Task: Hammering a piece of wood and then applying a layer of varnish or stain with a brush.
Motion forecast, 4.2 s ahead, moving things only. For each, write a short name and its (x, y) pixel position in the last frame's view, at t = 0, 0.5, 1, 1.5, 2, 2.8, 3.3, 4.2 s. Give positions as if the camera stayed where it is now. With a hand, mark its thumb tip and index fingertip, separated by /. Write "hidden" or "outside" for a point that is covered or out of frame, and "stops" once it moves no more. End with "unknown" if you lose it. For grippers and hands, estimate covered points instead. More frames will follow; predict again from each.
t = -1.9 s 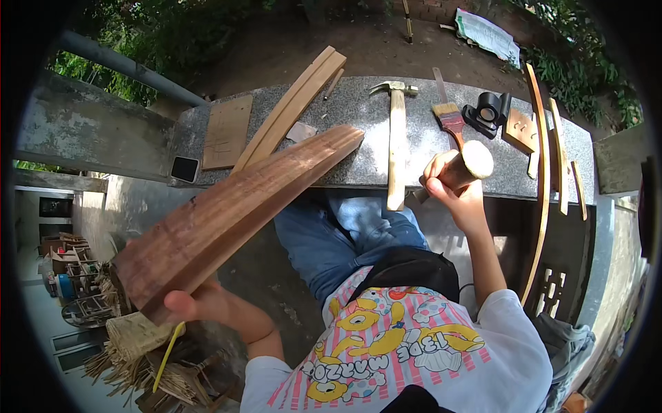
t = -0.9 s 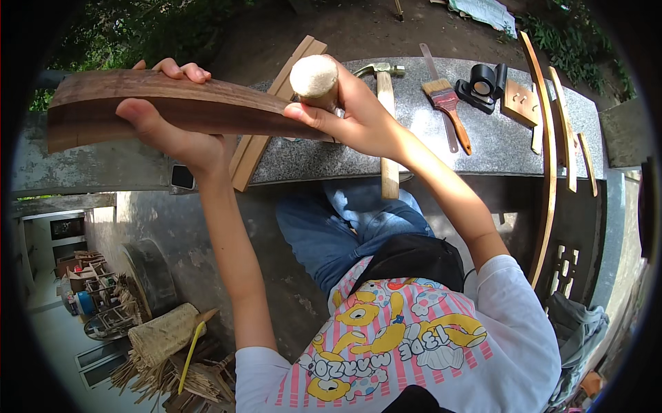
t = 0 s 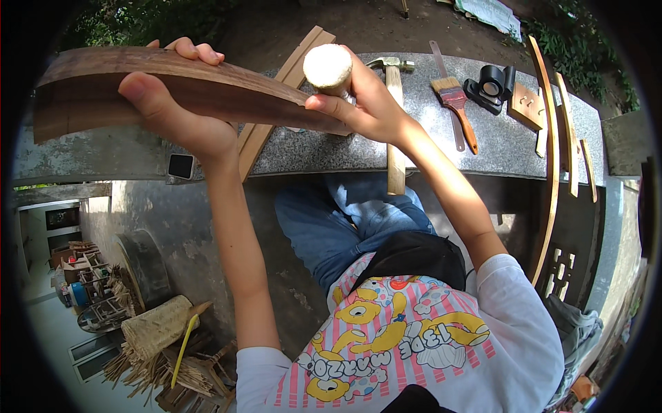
long dark wooden beam: (207, 91) (207, 83) (209, 75) (232, 63) (235, 42) (257, 36) stops
chisel with round wooden handle: (333, 85) (316, 74) (302, 77) (321, 55) (318, 45) (355, 42) (346, 37) (344, 36)
left hand: (108, 103)/(166, 40) (115, 87)/(169, 36) (126, 72)/(176, 31) (303, 87)/(197, 92) (295, 76)/(248, 50) (326, 84)/(264, 55) (327, 88)/(265, 61) (357, 94)/(326, 77)
right hand: (303, 111)/(310, 68) (277, 119)/(287, 64) (271, 119)/(284, 68) (291, 83)/(295, 44) (291, 73)/(285, 27) (335, 37)/(328, 9) (316, 40)/(316, 11) (316, 44)/(316, 17)

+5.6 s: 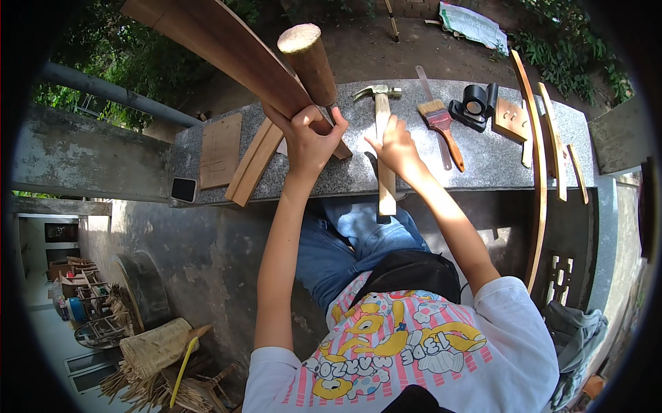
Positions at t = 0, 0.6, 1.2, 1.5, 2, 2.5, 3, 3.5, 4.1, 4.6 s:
long dark wooden beam: (261, 72) (277, 49) (290, 46) (287, 52) (263, 62) (260, 63) (260, 60) (268, 61) (266, 56) (276, 47)
chisel with round wooden handle: (318, 81) (332, 81) (336, 77) (336, 77) (325, 86) (324, 87) (324, 85) (334, 91) (332, 90) (339, 89)
claw hammer with wooden handle: (385, 145) (432, 113) (454, 73) (485, 63) (460, 88) (489, 89) (484, 90) (448, 98) (520, 76) (513, 62)
left hand: (337, 110)/(309, 110) (340, 114)/(321, 102) (345, 110)/(326, 99) (346, 113)/(324, 97) (345, 116)/(312, 107) (346, 120)/(313, 108) (346, 117)/(311, 105) (350, 117)/(313, 103) (346, 119)/(312, 101) (348, 117)/(318, 95)
right hand: (367, 141)/(390, 121) (434, 122)/(418, 91) (474, 62)/(459, 101) (476, 25)/(448, 62) (452, 79)/(443, 119) (486, 49)/(461, 86) (486, 54)/(448, 77) (451, 106)/(446, 134) (532, 37)/(474, 48) (527, 50)/(482, 70)

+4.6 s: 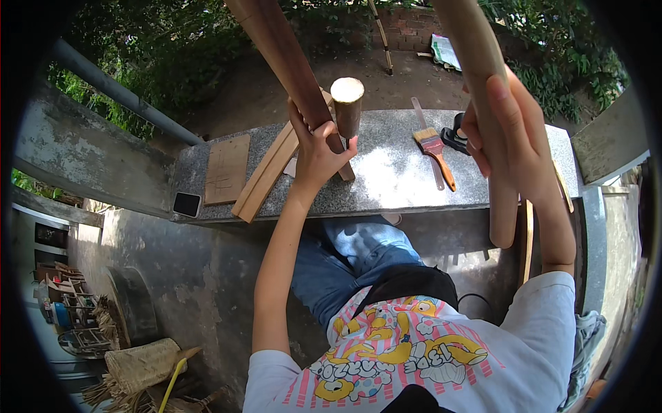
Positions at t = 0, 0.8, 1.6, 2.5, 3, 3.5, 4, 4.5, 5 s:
long dark wooden beam: (295, 74) (298, 73) (302, 67) (298, 74) (295, 78) (249, 105) (258, 97) (265, 105) (253, 118)
chisel with round wooden handle: (348, 116) (348, 117) (350, 120) (346, 126) (344, 130) (312, 143) (325, 134) (357, 120) (343, 123)
claw hammer with wooden handle: (488, 88) (512, 71) (508, 70) (498, 77) (442, 135) (400, 165) (413, 170) (438, 181) (438, 181)
left hand: (353, 141)/(330, 120) (354, 138)/(281, 112) (353, 139)/(289, 110) unknown
right hand: (495, 78)/(466, 95) (525, 62)/(486, 83) (524, 73)/(488, 94) (508, 93)/(469, 111) (431, 144)/(432, 137) (394, 169)/(401, 152) (316, 149)/(328, 113) (340, 120)/(356, 116) (322, 127)/(335, 114)

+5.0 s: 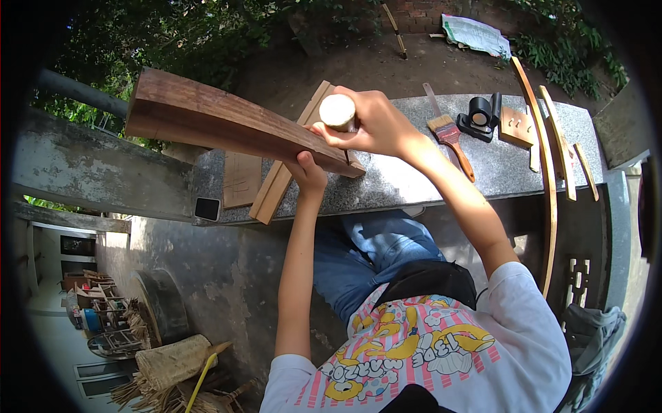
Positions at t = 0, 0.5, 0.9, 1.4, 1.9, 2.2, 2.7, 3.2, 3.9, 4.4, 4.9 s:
long dark wooden beam: (253, 126) (248, 123) (246, 117) (251, 113) (251, 113) (253, 111) (274, 88) (299, 80) (322, 57) (324, 62) (317, 70)
chisel with round wooden handle: (341, 124) (329, 120) (331, 129) (341, 121) (336, 119) (332, 119) (339, 114) (352, 118) (367, 107) stops
claw hammer with wooden handle: (448, 180) (448, 180) (448, 180) (448, 180) (448, 180) (448, 180) (427, 160) (415, 150) (453, 98) stops
left hand: (301, 155)/(296, 125) (297, 153)/(278, 119) (313, 153)/(312, 130) (317, 153)/(314, 126) (314, 150)/(310, 125) (346, 155)/(324, 127) (356, 142)/(303, 107) (361, 137)/(302, 105) (370, 134)/(311, 95) (370, 134)/(309, 96) (369, 137)/(307, 100)
right hand: (319, 130)/(332, 115) (300, 134)/(313, 110) (307, 157)/(316, 121) (310, 144)/(324, 109) (309, 130)/(322, 113) (306, 135)/(317, 111) (322, 133)/(330, 106) (408, 162)/(419, 144) (460, 102)/(457, 122) (447, 112)/(456, 133) (447, 106)/(457, 134)

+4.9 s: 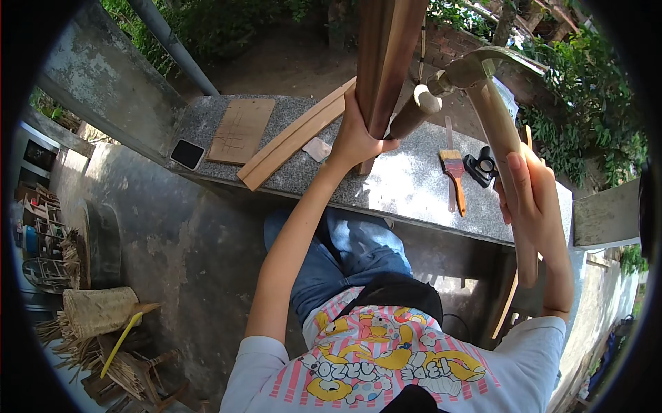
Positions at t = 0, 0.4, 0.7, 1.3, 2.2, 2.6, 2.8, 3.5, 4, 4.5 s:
chisel with round wooden handle: (408, 119) (405, 118) (406, 120) (407, 123) (408, 127) (407, 130) (402, 133) (406, 136) (412, 137) (411, 129)
claw hammer with wooden handle: (505, 145) (552, 131) (582, 127) (553, 143) (609, 168) (592, 150) (494, 174) (566, 164) (580, 159) (627, 178)
right hand: (517, 150)/(505, 173) (558, 143)/(530, 149) (587, 139)/(557, 144) (563, 167)/(535, 165) (588, 181)/(554, 166) (600, 183)/(561, 173) (523, 184)/(505, 192) (562, 187)/(538, 194) (574, 189)/(543, 190) (616, 202)/(575, 184)

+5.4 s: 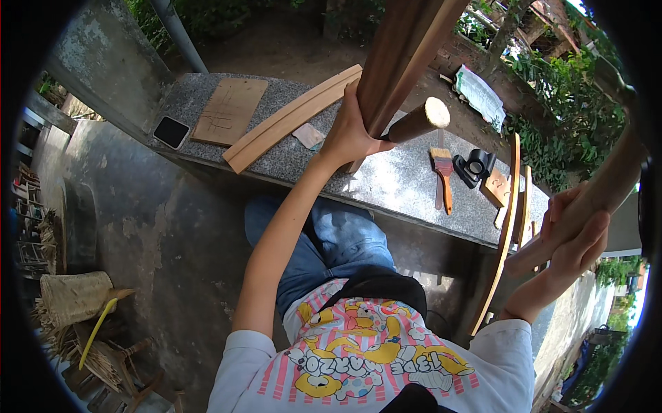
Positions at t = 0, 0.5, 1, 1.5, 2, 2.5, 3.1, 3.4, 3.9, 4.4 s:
long dark wooden beam: (396, 62) (397, 56) (396, 56) (392, 58) (395, 59) (386, 58) (365, 53) (364, 51) (352, 51) (391, 48)
chisel with round wooden handle: (412, 126) (408, 125) (405, 129) (402, 127) (402, 131) (396, 127) (387, 133) (385, 136) (378, 135) (418, 129)
claw hammer with wooden handle: (610, 186) (605, 192) (568, 177) (549, 167) (503, 172) (479, 174) (414, 157) (396, 161) (420, 168) hidden
left hand: (398, 146)/(365, 80) (397, 145)/(364, 80) (398, 149)/(363, 81) (393, 147)/(360, 83) (396, 152)/(360, 84) (392, 148)/(356, 82) (392, 151)/(355, 91) (388, 151)/(353, 92) (384, 152)/(348, 91) (418, 107)/outside
right hand: (599, 209)/(561, 189) (590, 217)/(549, 196) (551, 205)/(517, 200) (556, 201)/(520, 193) (535, 194)/(505, 199) (510, 186)/(486, 199) (410, 158)/(422, 146) (395, 169)/(412, 146) (396, 166)/(420, 125) (405, 118)/(411, 110)

